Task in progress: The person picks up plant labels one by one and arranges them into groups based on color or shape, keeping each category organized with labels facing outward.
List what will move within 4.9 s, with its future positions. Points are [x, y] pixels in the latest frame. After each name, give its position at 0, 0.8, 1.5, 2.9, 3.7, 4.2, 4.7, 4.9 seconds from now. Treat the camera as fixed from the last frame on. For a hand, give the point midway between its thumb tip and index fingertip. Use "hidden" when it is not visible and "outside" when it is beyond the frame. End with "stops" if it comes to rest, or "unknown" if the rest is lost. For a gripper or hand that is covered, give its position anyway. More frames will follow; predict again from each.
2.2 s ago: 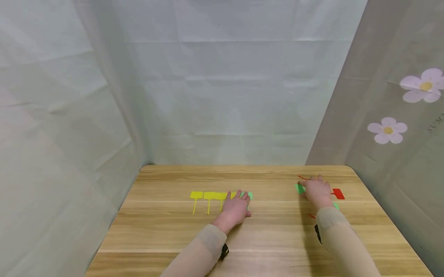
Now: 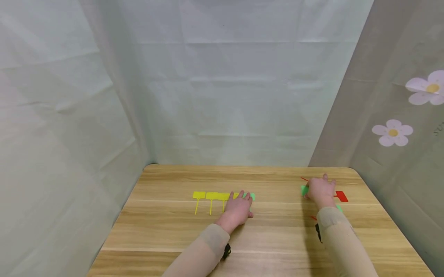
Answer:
green plant label: [305, 190] [306, 190] [295, 195] [262, 199] stops
right hand: [299, 193] [303, 192] [293, 192] [261, 196] stops

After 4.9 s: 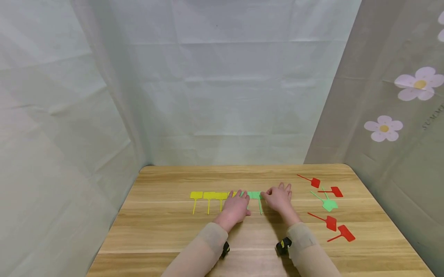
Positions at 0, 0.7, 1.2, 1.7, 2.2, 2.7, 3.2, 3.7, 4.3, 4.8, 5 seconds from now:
right hand: [258, 197] [257, 197] [258, 196] [258, 194] [259, 193] [260, 193] [261, 192] [269, 192] [284, 196] stops

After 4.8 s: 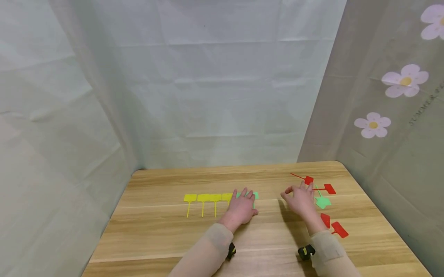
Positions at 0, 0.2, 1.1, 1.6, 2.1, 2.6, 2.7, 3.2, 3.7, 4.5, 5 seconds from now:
green plant label: [321, 202] [321, 202] [321, 202] [321, 202] [320, 200] [320, 201] [321, 201] [320, 201] [317, 201] [296, 190] [282, 191]
right hand: [277, 195] [278, 196] [307, 200] [319, 202] [319, 205] [319, 206] [319, 206] [319, 206] [314, 205] [293, 192] [278, 190]

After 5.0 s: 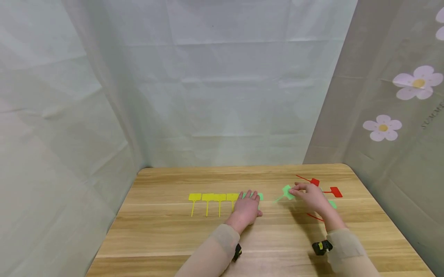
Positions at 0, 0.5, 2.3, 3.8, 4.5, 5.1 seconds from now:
green plant label: [287, 193] [280, 193] [270, 199] stops
right hand: [283, 192] [276, 190] [262, 195] [263, 186] [262, 185] [267, 185]

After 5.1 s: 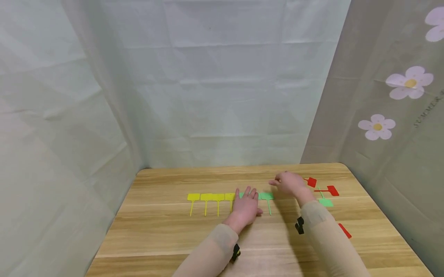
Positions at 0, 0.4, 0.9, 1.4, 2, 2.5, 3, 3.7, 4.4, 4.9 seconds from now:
green plant label: [325, 202] [325, 202] [325, 202] [325, 202] [325, 202] [323, 200] [323, 199] [323, 198] [327, 200] [318, 193]
left hand: [253, 203] [260, 201] [265, 203] stops
right hand: [265, 184] [284, 190] [301, 197] [308, 199] [323, 208] [318, 204] [319, 202] [319, 202] [320, 207] [315, 194]

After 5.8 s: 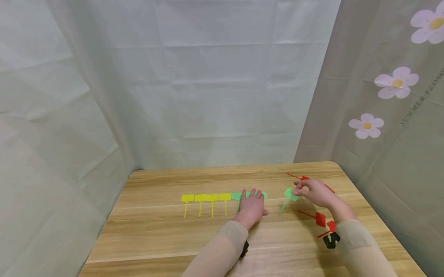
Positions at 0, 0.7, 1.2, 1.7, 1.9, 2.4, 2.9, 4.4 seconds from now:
green plant label: [290, 195] [283, 193] [280, 198] [276, 197] stops
right hand: [289, 195] [276, 189] [274, 193] [270, 192] stops

